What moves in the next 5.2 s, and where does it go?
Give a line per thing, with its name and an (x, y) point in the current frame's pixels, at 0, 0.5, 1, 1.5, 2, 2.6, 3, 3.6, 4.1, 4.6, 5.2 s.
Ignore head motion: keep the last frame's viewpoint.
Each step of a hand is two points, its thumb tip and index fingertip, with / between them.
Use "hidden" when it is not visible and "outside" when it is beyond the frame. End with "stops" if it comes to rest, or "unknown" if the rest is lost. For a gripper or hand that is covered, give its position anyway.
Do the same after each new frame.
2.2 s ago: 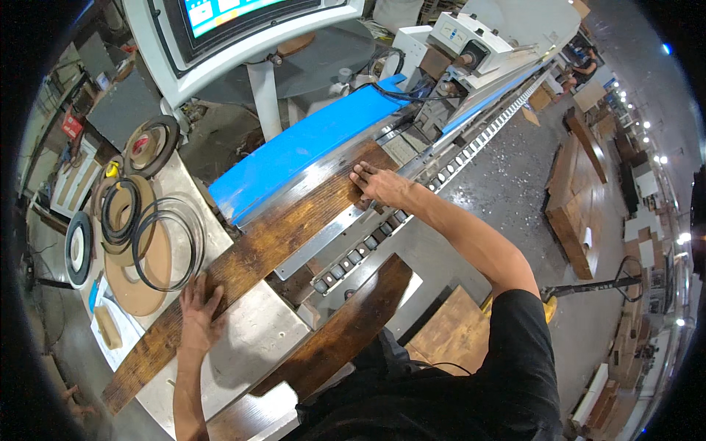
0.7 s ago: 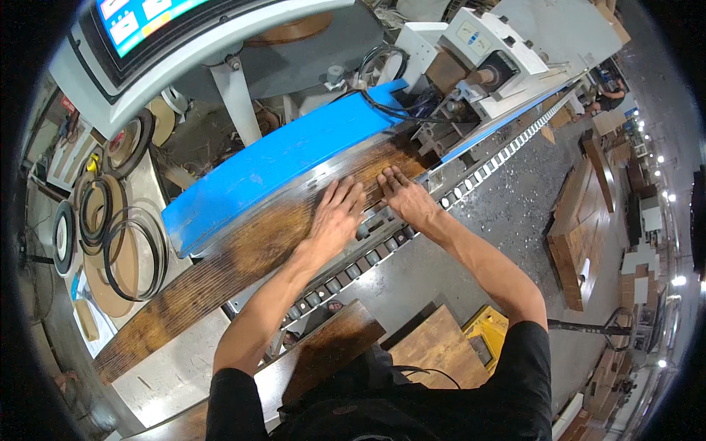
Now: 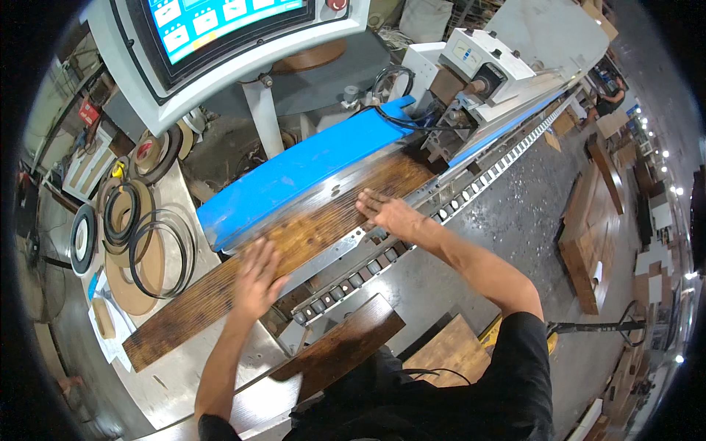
long brown wood-grain board: (303, 237) (303, 229) (324, 213) (341, 205) (361, 194) (415, 167) (424, 170) hidden hidden hidden hidden
long brown wood-grain board: (300, 373) (300, 373) (300, 373) (300, 373) (300, 373) (318, 359) (281, 369) (248, 367) (242, 290) (250, 268) (268, 253)
left hand: (287, 278)/(281, 251) (250, 308)/(241, 278) (302, 280)/(299, 248) (289, 286)/(285, 257) (346, 243)/(346, 219) (399, 197)/(399, 176) (300, 331)/(289, 301) (228, 423)/(208, 392) (220, 350)/(212, 308) (232, 318)/(228, 284) (275, 285)/(279, 263)
right hand: (370, 227)/(356, 203) (309, 114)/(311, 100) (295, 117)/(288, 105) (292, 120)/(286, 108) (292, 116)/(288, 110) (356, 370)/(331, 345) (344, 363)/(311, 338) (346, 339)/(310, 321) (364, 241)/(335, 218) (368, 222)/(347, 196) (381, 218)/(362, 188)

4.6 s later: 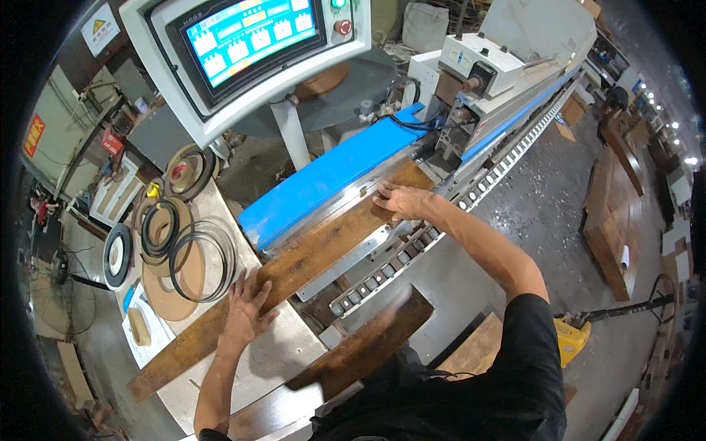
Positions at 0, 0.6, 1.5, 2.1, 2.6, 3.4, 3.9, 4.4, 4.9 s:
long brown wood-grain board: (289, 271) (306, 258) (311, 253) (336, 255) (328, 257) (357, 245) (382, 221) (392, 211) hidden
left hand: (273, 316)/(269, 283) (314, 283)/(318, 260) (363, 249)/(362, 226) (333, 284)/(327, 253) (380, 241)/(375, 211) (336, 274)/(334, 245) (388, 234)/(384, 208) (402, 225)/(404, 204) (373, 285)/(370, 257)
right hand: (397, 220)/(375, 198) (407, 215)/(388, 190) (426, 198)/(418, 180) (325, 140)/(325, 128) (318, 139)/(310, 133) (318, 142)/(310, 137) (315, 144)/(307, 141) (313, 146)/(307, 142) (317, 139)/(309, 134)

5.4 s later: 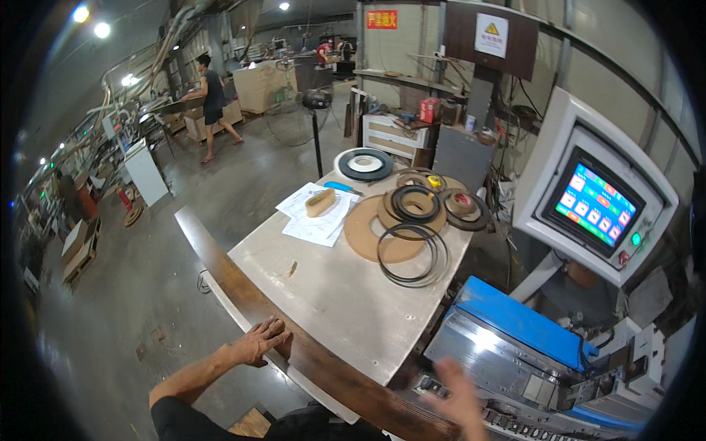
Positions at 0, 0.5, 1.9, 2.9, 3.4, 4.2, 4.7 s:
long brown wood-grain board: (292, 343) (265, 321) (417, 321) (461, 338) (482, 356) (489, 362) (483, 355)
left hand: (262, 363)/(286, 333) (250, 331)/(276, 304) (342, 297)/(368, 281) (447, 363)/(466, 353) (489, 390)/(507, 379) (444, 370)/(467, 355) (494, 394)/(511, 378)
right hand: (429, 394)/(443, 366) (366, 423)/(372, 391) (476, 381)/(490, 362) (507, 396)/(522, 375) (556, 306)/(558, 301) (543, 309)/(547, 301) (542, 312)/(547, 307)

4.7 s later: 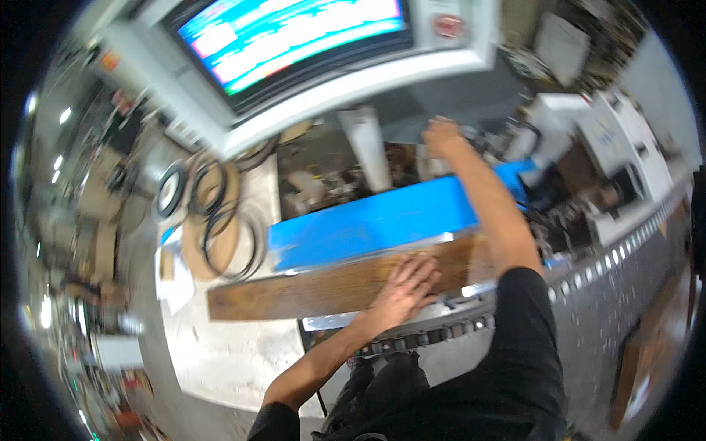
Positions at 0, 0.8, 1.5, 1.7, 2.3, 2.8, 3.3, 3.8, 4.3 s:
long brown wood-grain board: (370, 282) (385, 279) (443, 269) (461, 265) (506, 250) hidden hidden hidden hidden
left hand: (428, 302)/(433, 274) (358, 312)/(359, 285) (407, 305)/(416, 282) (433, 296)/(445, 273) (465, 292)/(481, 275) (375, 435)/(390, 434) (360, 410)/(367, 406) outside/(321, 438) outside
right hand: (427, 153)/(431, 143) (449, 142)/(449, 136) (427, 151)/(427, 134) (422, 147)/(422, 137) (474, 385)/(484, 375) outside/(357, 440) outside (238, 432)/(240, 430) outside

